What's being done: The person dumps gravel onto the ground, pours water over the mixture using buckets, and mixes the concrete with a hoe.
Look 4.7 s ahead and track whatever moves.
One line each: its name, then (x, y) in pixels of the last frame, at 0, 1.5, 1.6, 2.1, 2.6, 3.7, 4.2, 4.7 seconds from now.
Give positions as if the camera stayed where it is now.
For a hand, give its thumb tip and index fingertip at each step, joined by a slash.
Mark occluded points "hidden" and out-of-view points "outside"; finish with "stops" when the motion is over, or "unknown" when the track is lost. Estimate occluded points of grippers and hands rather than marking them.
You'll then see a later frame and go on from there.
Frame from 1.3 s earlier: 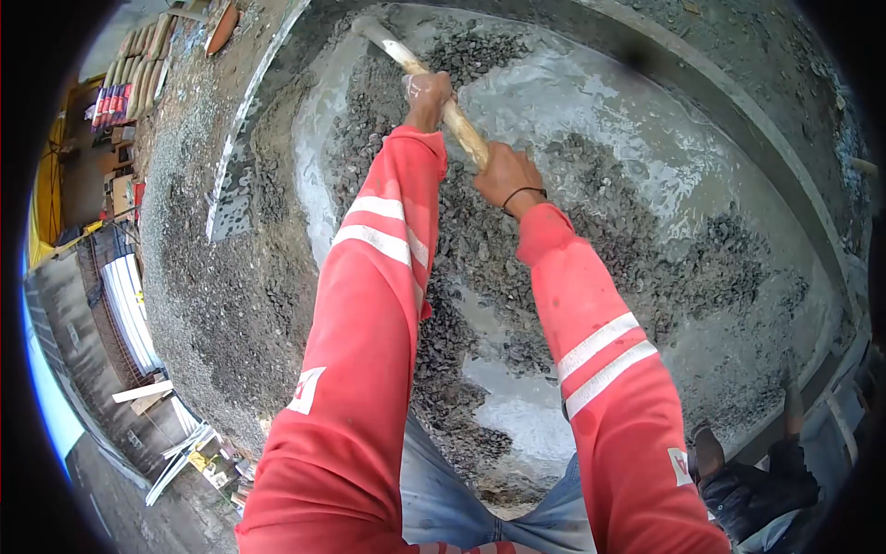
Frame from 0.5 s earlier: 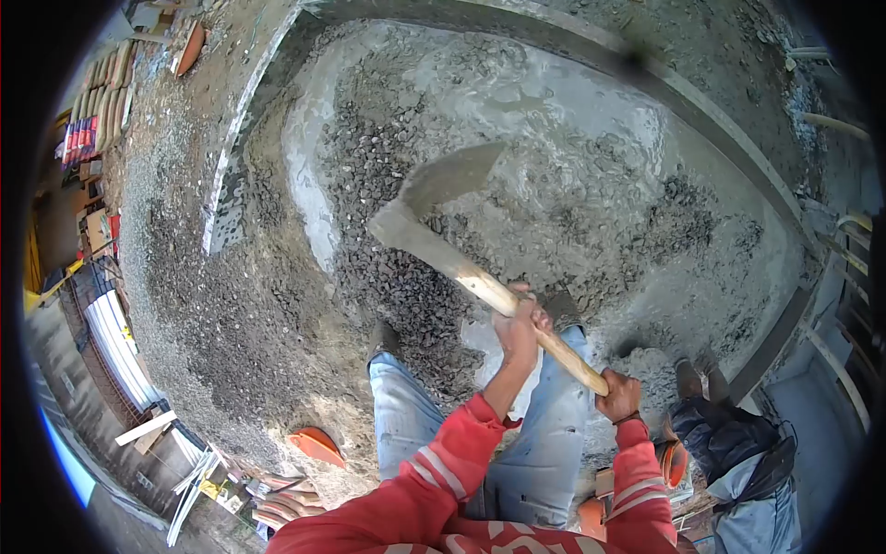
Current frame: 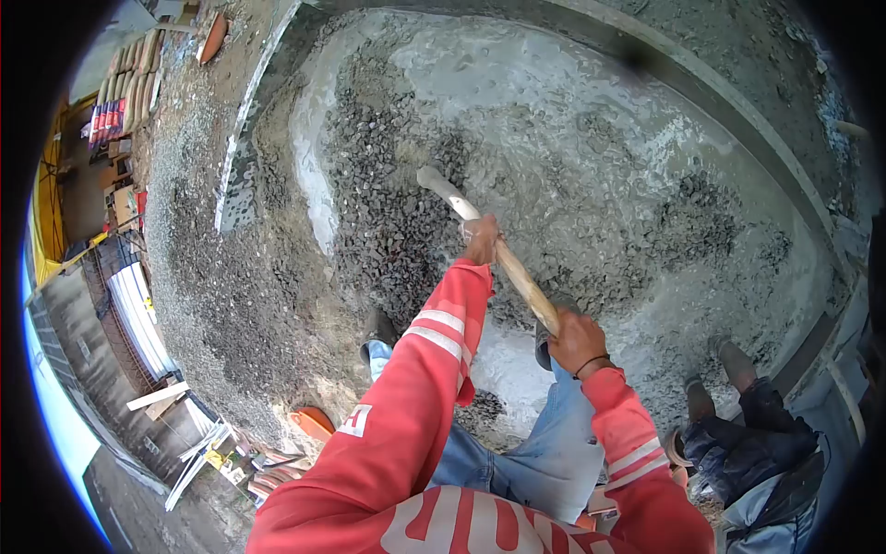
wooden-handled hoe: (468, 212) (611, 315) (612, 328) (420, 136) (428, 159) (559, 302) (546, 281) (368, 125)
left hand: (486, 217)/(486, 220) (628, 326)/(624, 332) (635, 336)/(632, 340) (451, 159)/(448, 165) (457, 189)/(454, 194) (572, 311)/(570, 319) (573, 311)/(563, 306) (394, 134)/(391, 141)
right hand: (554, 337)/(559, 318) (635, 464)/(643, 459) (649, 458)/(655, 455) (487, 255)/(494, 233) (441, 256)/(457, 243) (603, 435)/(610, 423) (608, 425)/(614, 413) (420, 221)/(425, 207)

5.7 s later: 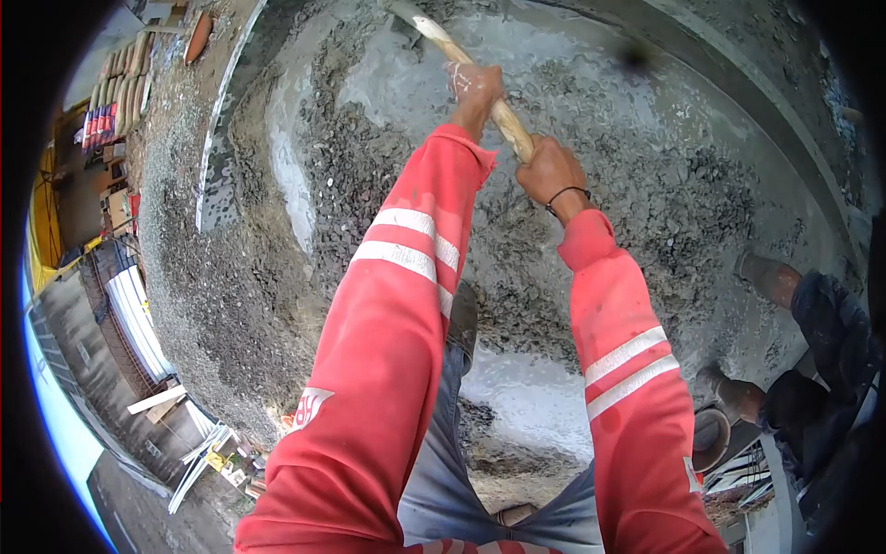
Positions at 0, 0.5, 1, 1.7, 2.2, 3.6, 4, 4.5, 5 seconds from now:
wooden-handled hoe: (448, 47) (591, 305) (295, 81) (338, 67) (516, 101) (554, 297) (540, 331) (304, 170) (506, 253)
left hand: (482, 74)/(478, 81) (615, 331)/(611, 324) (344, 75)/(335, 84) (421, 72)/(379, 90) (543, 135)/(529, 138) (577, 304)/(579, 305) (556, 347)/(551, 351) (329, 162)/(328, 170) (537, 257)/(538, 261)
right hand: (522, 173)/(527, 156) (613, 479)/(622, 468) (451, 141)/(444, 124) (512, 146)/(506, 131) (548, 273)/(553, 259) (631, 465)/(638, 452) (628, 472)/(634, 458) (366, 254)/(371, 235) (609, 433)/(617, 417)

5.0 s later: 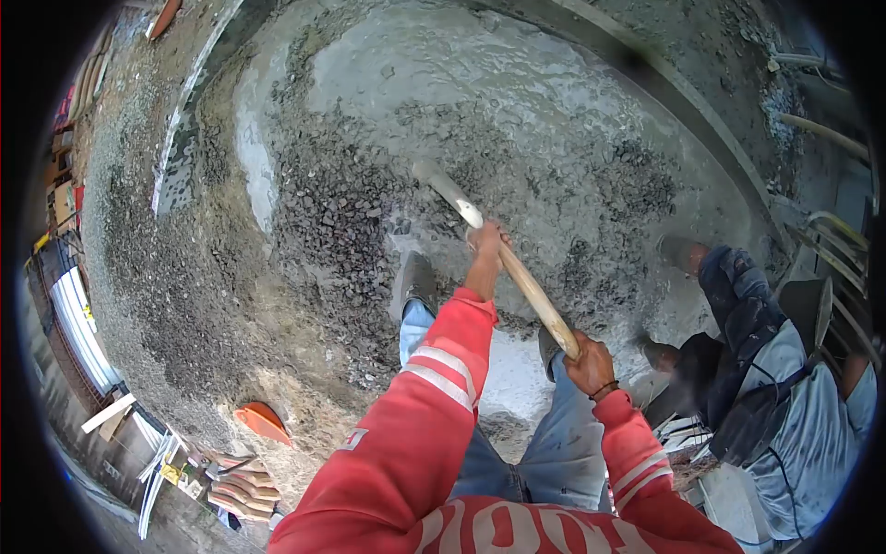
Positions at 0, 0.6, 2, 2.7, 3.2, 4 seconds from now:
wooden-handled hoe: (472, 216) (297, 122) (556, 296) (398, 115) (576, 321) (210, 146)
left hand: (495, 221)/(495, 224) (317, 117)/(309, 115) (572, 296)/(572, 299) (428, 129)/(429, 138) (595, 325)/(594, 325) (244, 154)/(244, 160)
right hand: (568, 357)/(572, 343) (443, 248)/(443, 234) (619, 418)/(623, 405) (461, 202)/(464, 189) (619, 441)/(625, 433) (277, 225)/(278, 210)

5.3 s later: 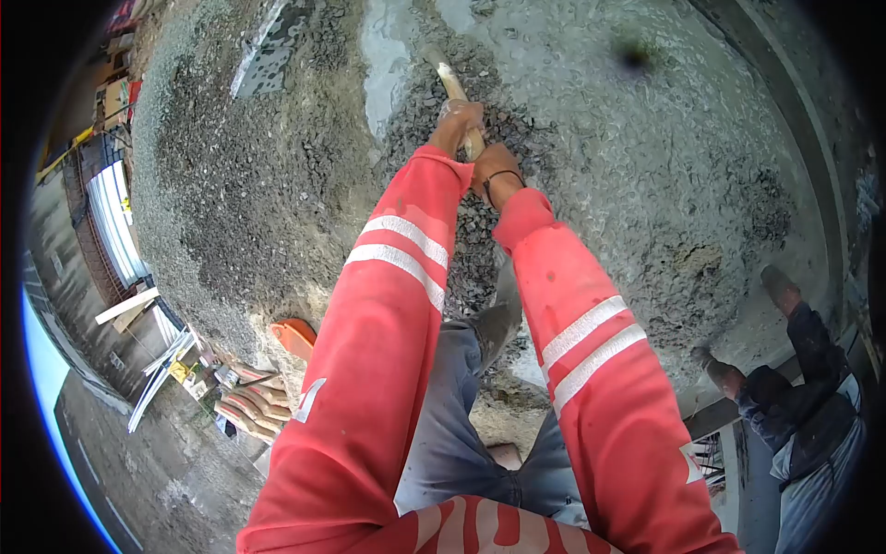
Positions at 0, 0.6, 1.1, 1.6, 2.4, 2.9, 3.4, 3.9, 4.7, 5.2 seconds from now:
wooden-handled hoe: (454, 90) (459, 98) (529, 195) (590, 343) (540, 273) (585, 243) (535, 116) (566, 262) (578, 19) (498, 115)
left hand: (479, 122)/(476, 130) (469, 110)/(466, 117) (530, 189)/(531, 194) (612, 351)/(612, 345) (547, 261)/(547, 262) (622, 282)/(625, 267) (541, 136)/(523, 130) (561, 267)/(553, 264) (599, 57)/(577, 43) (514, 133)/(503, 133)
right hand: (464, 171)/(485, 167) (466, 177)/(477, 171) (567, 334)/(574, 321) (606, 433)/(611, 431) (593, 411)/(599, 398) (576, 402)/(585, 395) (512, 244)/(521, 231) (534, 376)/(534, 378) (553, 210)/(561, 197) (470, 245)/(482, 235)

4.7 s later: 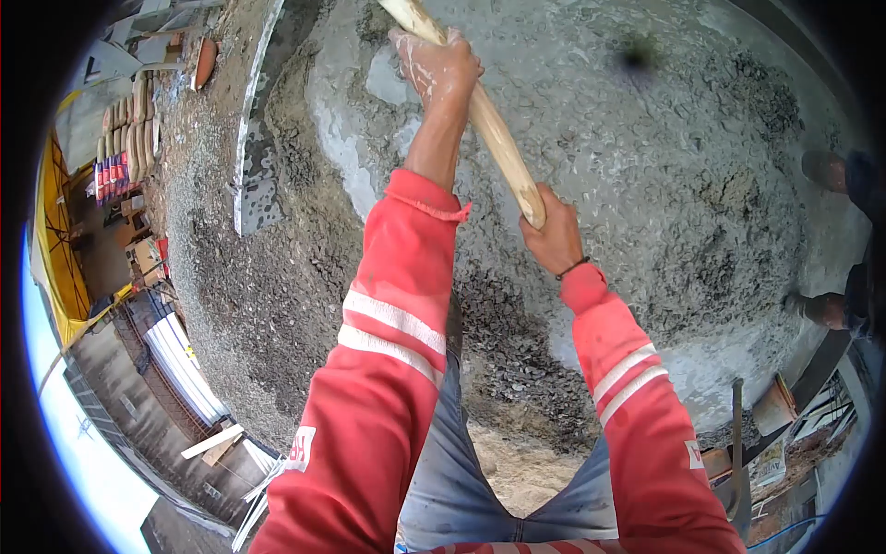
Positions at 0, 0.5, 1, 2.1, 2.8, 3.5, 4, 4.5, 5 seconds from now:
wooden-handled hoe: (418, 21) (446, 157) (541, 257) (349, 194) (651, 326) (299, 126) (415, 211) (657, 317) (343, 222)
left hand: (464, 39)/(439, 42) (477, 168)/(469, 174) (552, 257)/(552, 261) (378, 197)/(372, 205) (671, 322)/(672, 321) (338, 132)/(328, 139) (454, 228)/(442, 225) (673, 306)/(668, 313) (425, 190)/(416, 200)
right hand: (530, 221)/(532, 203) (473, 299)/(484, 283) (583, 422)/(584, 422) (416, 302)/(420, 284) (737, 461)/(743, 448) (363, 212)/(366, 199) (435, 327)/(438, 326) (712, 481)/(716, 467) (624, 411)/(635, 393)

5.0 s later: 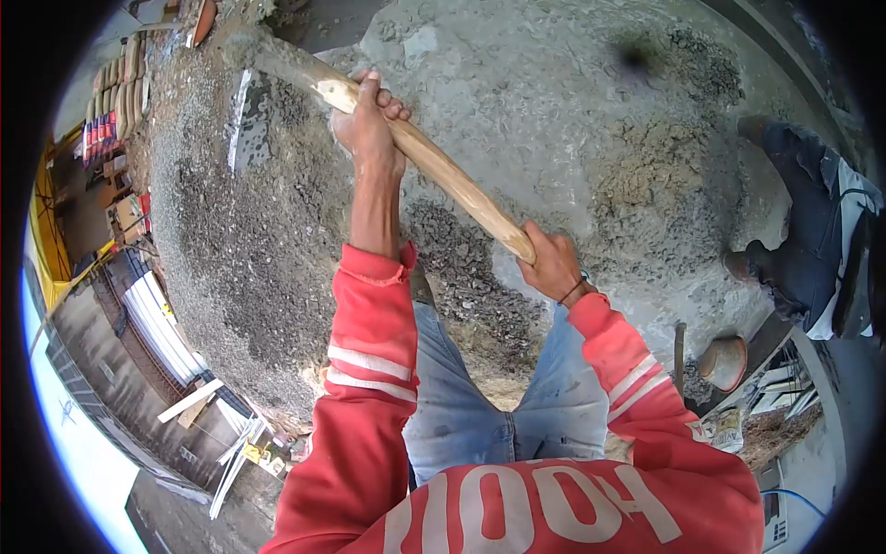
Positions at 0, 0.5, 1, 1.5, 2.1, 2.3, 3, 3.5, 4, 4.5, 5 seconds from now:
wooden-handled hoe: (343, 96) (427, 254) (424, 250) (487, 298) (357, 184) (434, 246) (596, 306) (351, 234) (462, 311) (608, 323) (343, 184)
left hand: (381, 79)/(377, 86) (455, 263)/(454, 266) (446, 253)/(445, 256) (515, 306)/(516, 311) (386, 198)/(379, 199) (451, 253)/(449, 255) (613, 301)/(610, 307) (392, 241)/(385, 244) (487, 306)/(488, 309) (604, 312)/(605, 304) (372, 190)/(372, 194)
right hand: (522, 256)/(527, 238) (455, 348)/(460, 337) (442, 335)/(449, 328) (569, 394)/(571, 383) (413, 282)/(417, 270) (458, 336)/(464, 326) (672, 410)/(676, 400) (458, 322)/(457, 308) (513, 389)/(519, 378) (696, 392)/(699, 386) (409, 273)/(409, 259)

